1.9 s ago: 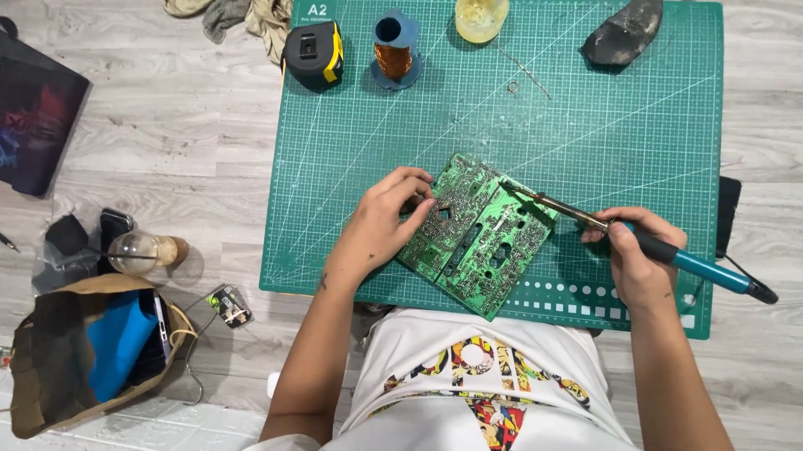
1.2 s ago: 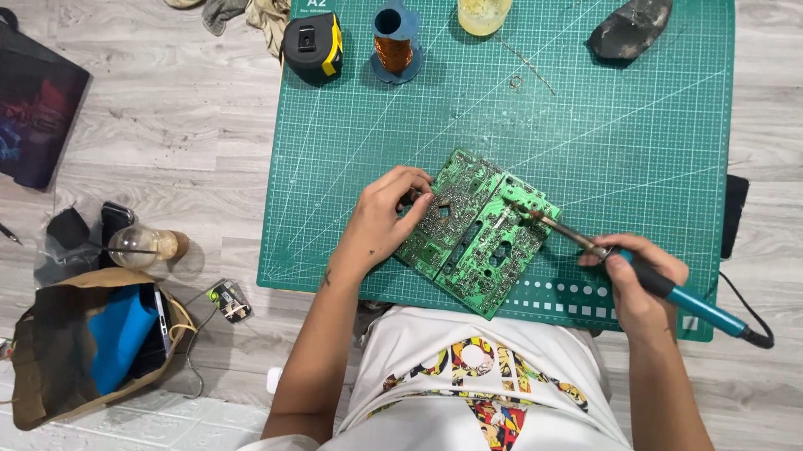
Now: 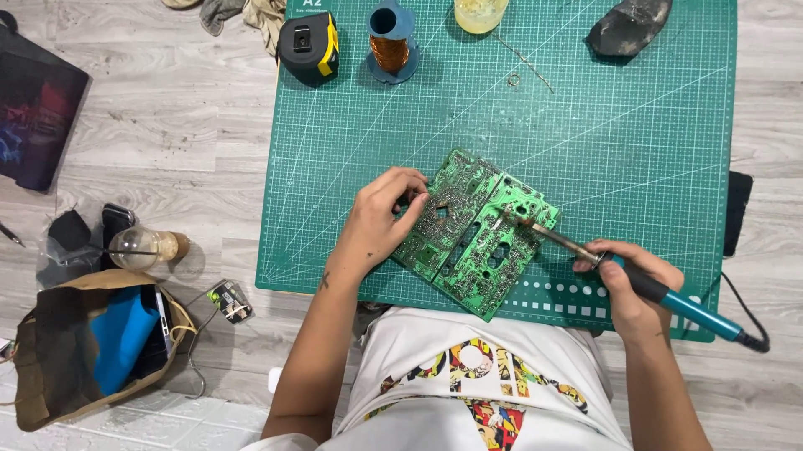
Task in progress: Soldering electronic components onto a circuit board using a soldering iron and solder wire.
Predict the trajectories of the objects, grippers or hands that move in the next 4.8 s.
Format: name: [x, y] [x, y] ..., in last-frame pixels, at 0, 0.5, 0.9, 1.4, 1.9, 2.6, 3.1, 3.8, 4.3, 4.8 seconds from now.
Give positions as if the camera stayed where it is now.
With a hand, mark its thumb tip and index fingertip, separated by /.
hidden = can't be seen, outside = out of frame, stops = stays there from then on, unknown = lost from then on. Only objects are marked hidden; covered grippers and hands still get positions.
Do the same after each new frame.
right hand: [599, 264]/[594, 242] [596, 268]/[589, 246] [599, 263]/[592, 241] [616, 261]/[607, 240] [612, 268]/[604, 245] [614, 263]/[603, 242] [607, 263]/[601, 241] [612, 264]/[600, 245] [622, 264]/[608, 246] [624, 255]/[612, 240]

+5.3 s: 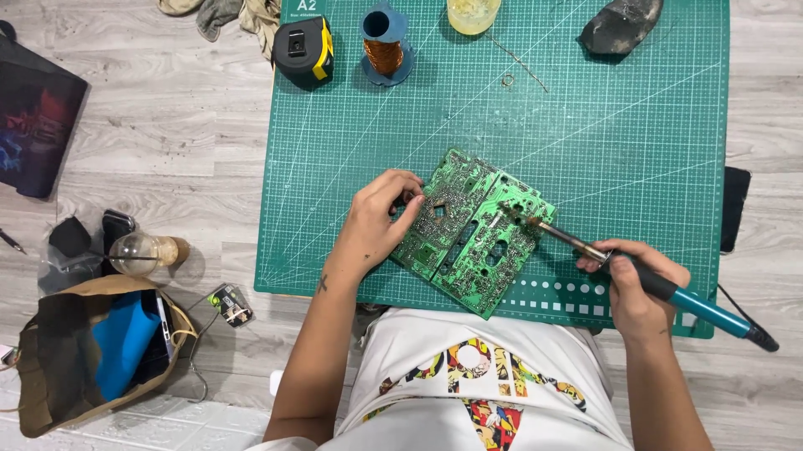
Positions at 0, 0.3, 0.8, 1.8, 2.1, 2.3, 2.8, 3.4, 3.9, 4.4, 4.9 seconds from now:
right hand: [613, 259]/[602, 242] [617, 259]/[605, 242] [614, 264]/[602, 248] [619, 265]/[608, 246] [618, 265]/[604, 247] [617, 266]/[603, 248] [603, 274]/[598, 254] [604, 276]/[597, 257] [603, 274]/[596, 256] [602, 273]/[595, 250] [614, 254]/[602, 232]

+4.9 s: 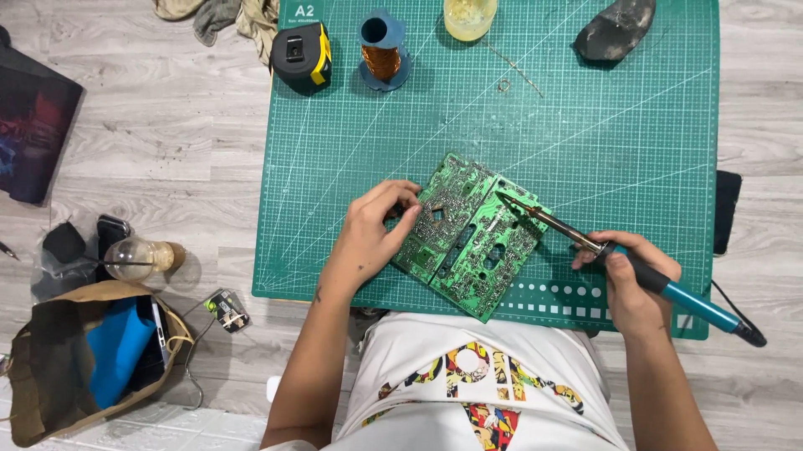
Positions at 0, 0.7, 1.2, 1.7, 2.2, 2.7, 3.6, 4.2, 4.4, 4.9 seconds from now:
teal and black soldering iron: [635, 268] [655, 129] [647, 97] [644, 91] [643, 92] [634, 91] [647, 83] stops
green circuit board: [470, 237] [491, 198] [490, 199] [486, 194] [491, 197] [488, 200] stops
left hand: [415, 209]/[414, 207] [450, 224]/[445, 224] [454, 103]/[455, 99] [459, 117]/[460, 114] [462, 119]/[463, 117] [457, 121]/[455, 118] [458, 123]/[456, 121] [460, 132]/[463, 130] stops
right hand: [608, 255]/[596, 233] [630, 103]/[606, 109] [600, 89]/[604, 84] [591, 93]/[588, 89] [589, 100]/[583, 93] [585, 99]/[577, 95] [596, 89]/[591, 87] [611, 71]/[604, 70] [606, 78]/[598, 80] [598, 82]/[591, 85]

